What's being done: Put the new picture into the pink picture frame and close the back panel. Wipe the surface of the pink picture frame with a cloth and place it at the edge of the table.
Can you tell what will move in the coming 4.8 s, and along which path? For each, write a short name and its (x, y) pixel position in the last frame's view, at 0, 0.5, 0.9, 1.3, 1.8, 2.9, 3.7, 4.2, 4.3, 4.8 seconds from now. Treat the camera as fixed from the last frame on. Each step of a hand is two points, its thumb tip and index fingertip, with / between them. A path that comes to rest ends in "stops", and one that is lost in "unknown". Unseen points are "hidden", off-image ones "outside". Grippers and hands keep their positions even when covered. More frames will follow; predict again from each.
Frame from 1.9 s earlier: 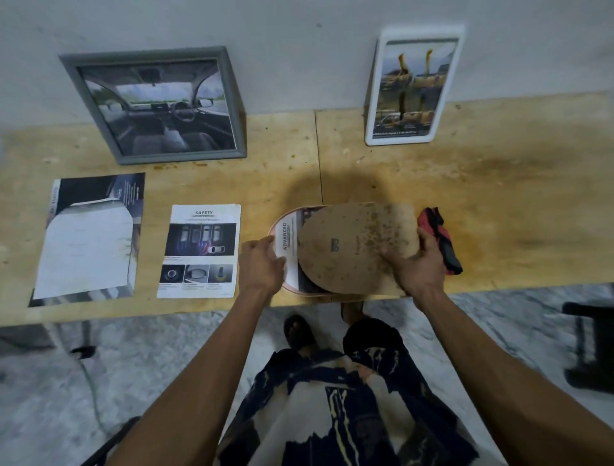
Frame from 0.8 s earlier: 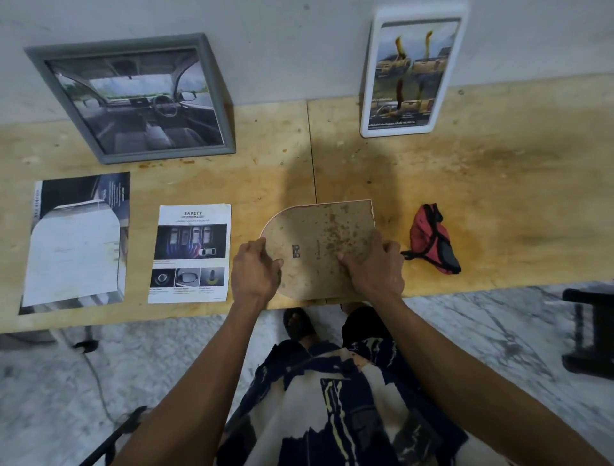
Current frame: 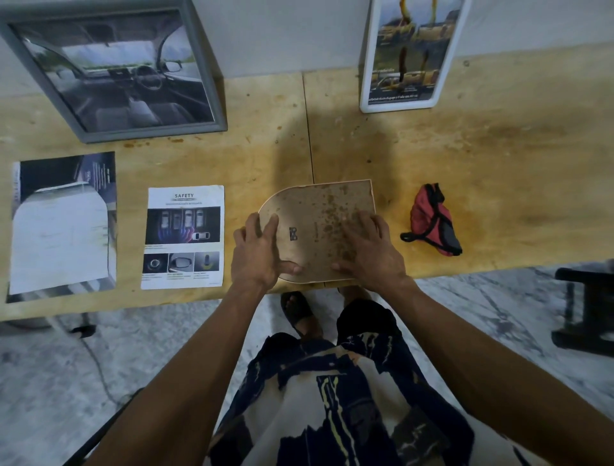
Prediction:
pink arched picture frame: (317, 232) (317, 232) (316, 233) (316, 233) (301, 208) (317, 216) stops
brown arched back panel: (318, 232) (318, 231) (317, 233) (317, 232) (302, 201) hidden hidden hidden hidden hidden
red and black cloth: (433, 220) (433, 220) (433, 220) (433, 220) (433, 220) (433, 220) (433, 220) (430, 205) (427, 202) (337, 179)
left hand: (303, 268)/(274, 216) (298, 256)/(277, 217) (291, 251)/(257, 246) (270, 251)/(257, 240) (243, 198)/(243, 198) (284, 233)/(277, 221) (283, 240)/(277, 221) (285, 239)/(275, 221) (288, 234)/(276, 223) (277, 211)/(270, 193)
right hand: (334, 262)/(347, 217) (331, 253)/(338, 211) (332, 269)/(338, 237) (330, 291)/(339, 238) (334, 236)/(334, 216) (360, 223)/(358, 216) (365, 222)/(365, 211) (416, 224)/(427, 197) (420, 216)/(428, 192) (342, 177)/(346, 162)

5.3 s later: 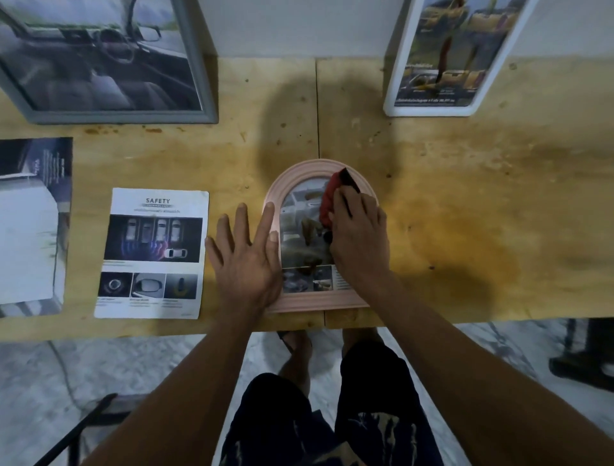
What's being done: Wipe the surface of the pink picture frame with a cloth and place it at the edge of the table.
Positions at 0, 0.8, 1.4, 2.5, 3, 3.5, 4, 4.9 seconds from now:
red and black cloth: (337, 198) (291, 231) (324, 263) (331, 209) (323, 239) (340, 230) (290, 217) (294, 273)
right hand: (337, 223)/(344, 193) (302, 246)/(292, 231) (327, 247)/(322, 260) (323, 184)/(332, 179) (347, 253)/(332, 243) (357, 203)/(345, 191) (292, 213)/(290, 199) (292, 294)/(292, 283)

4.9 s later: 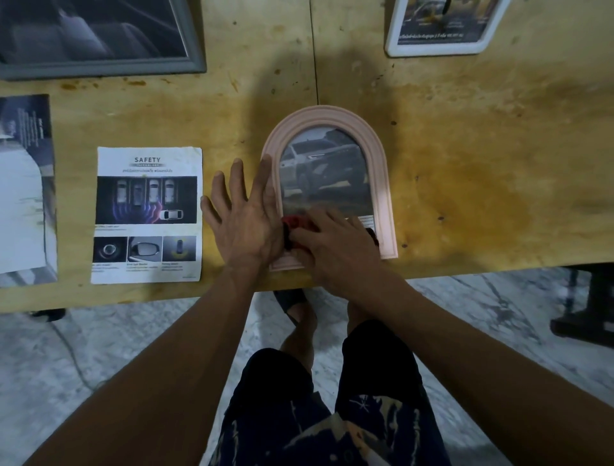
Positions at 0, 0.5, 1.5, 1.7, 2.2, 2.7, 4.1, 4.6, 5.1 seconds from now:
pink arched picture frame: (327, 187) (327, 188) (331, 192) (332, 193) (330, 192) (329, 192) outside outside outside
red and black cloth: (297, 229) (349, 230) (454, 174) (452, 175) (458, 205) stops
left hand: (268, 187)/(263, 158) (267, 186)/(262, 159) (270, 187)/(265, 157) (271, 187)/(265, 156) (269, 188)/(248, 167) (272, 197)/(268, 193) outside outside outside
right hand: (296, 250)/(296, 239) (364, 249)/(360, 239) (442, 192)/(454, 162) (442, 196)/(452, 162) (391, 199)/(411, 172) (380, 199)/(380, 198) outside outside outside

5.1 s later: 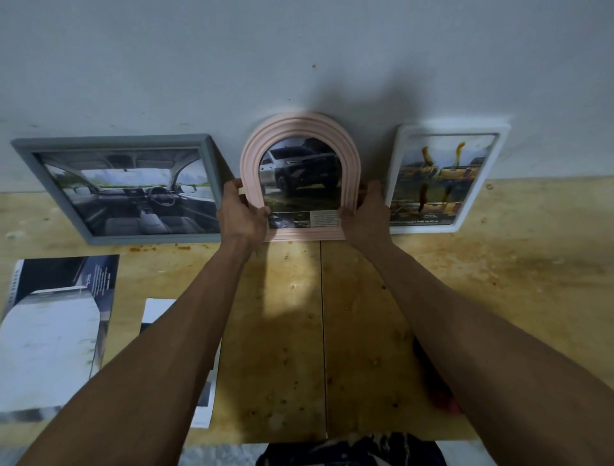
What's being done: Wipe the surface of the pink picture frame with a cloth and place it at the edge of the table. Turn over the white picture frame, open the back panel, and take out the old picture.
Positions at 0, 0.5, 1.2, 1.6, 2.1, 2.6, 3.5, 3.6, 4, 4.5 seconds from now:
white rectangular picture frame: (444, 178) (444, 178) (417, 178) (413, 183) (405, 242) (317, 329) (320, 353) (321, 356) (319, 360) (316, 360)
double cab truck picture: (442, 180) (442, 180) (417, 179) (414, 184) (406, 243) (317, 330) hidden hidden hidden hidden
left hand: (265, 208)/(245, 185) (307, 258)/(286, 233) (393, 193)/(376, 185) (395, 188)/(390, 190) (377, 260)/(384, 260) (268, 382)/(282, 379) (259, 388)/(263, 372) (262, 394)/(263, 376) (285, 385)/(257, 370) (289, 350)/(267, 334)
right hand: (343, 208)/(359, 188) (408, 259)/(422, 234) (499, 202)/(501, 185) (490, 190)/(477, 191) (500, 239)/(479, 243) (385, 392)/(372, 379) (366, 408)/(379, 366) (369, 403)/(381, 367) (359, 411)/(376, 366) (349, 412)/(366, 368)

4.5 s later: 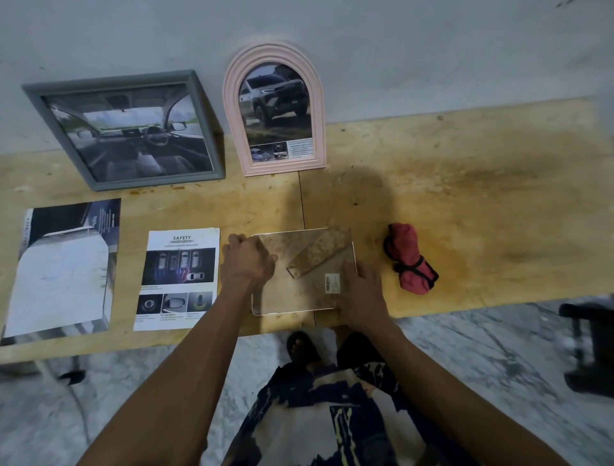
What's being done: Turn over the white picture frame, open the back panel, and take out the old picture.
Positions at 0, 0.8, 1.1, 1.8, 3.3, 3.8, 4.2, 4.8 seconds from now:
brown rectangular back panel with stand: (303, 271) (304, 273) (303, 273) (302, 274) (304, 253) (387, 192) (397, 178) (394, 180)
left hand: (278, 255)/(258, 247) (269, 248)/(257, 254) (273, 274)/(258, 284) (266, 273)/(252, 285) (257, 257)/(255, 251) (349, 217)/(345, 191) (359, 193)/(360, 183) (359, 189)/(361, 185)
right hand: (332, 299)/(344, 265) (338, 299)/(348, 255) (336, 304)/(346, 258) (337, 303)/(350, 262) (355, 258)/(348, 251) (437, 199)/(441, 188) (439, 181)/(443, 173) (433, 191)/(438, 181)

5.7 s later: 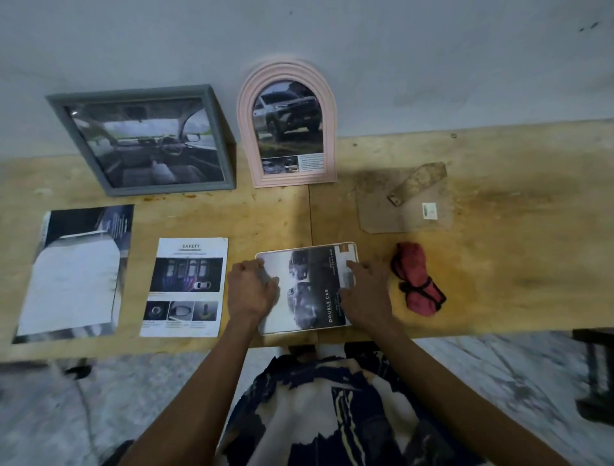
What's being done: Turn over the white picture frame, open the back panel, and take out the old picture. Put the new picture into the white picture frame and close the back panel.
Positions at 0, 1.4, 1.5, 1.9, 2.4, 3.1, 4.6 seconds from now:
double cab truck picture: (307, 288) (307, 287) (308, 285) (287, 319) (225, 318) (56, 290) (57, 285)
left hand: (276, 281)/(261, 268) (270, 284)/(273, 275) (266, 280)/(271, 279) (247, 305)/(246, 301) (192, 351)/(180, 335) (19, 306)/(9, 287) (146, 305)/(146, 294)
right hand: (343, 286)/(349, 260) (340, 300)/(348, 270) (345, 287)/(356, 263) (317, 282)/(309, 276) (270, 310)/(265, 302) (97, 295)/(94, 285) (201, 305)/(223, 288)

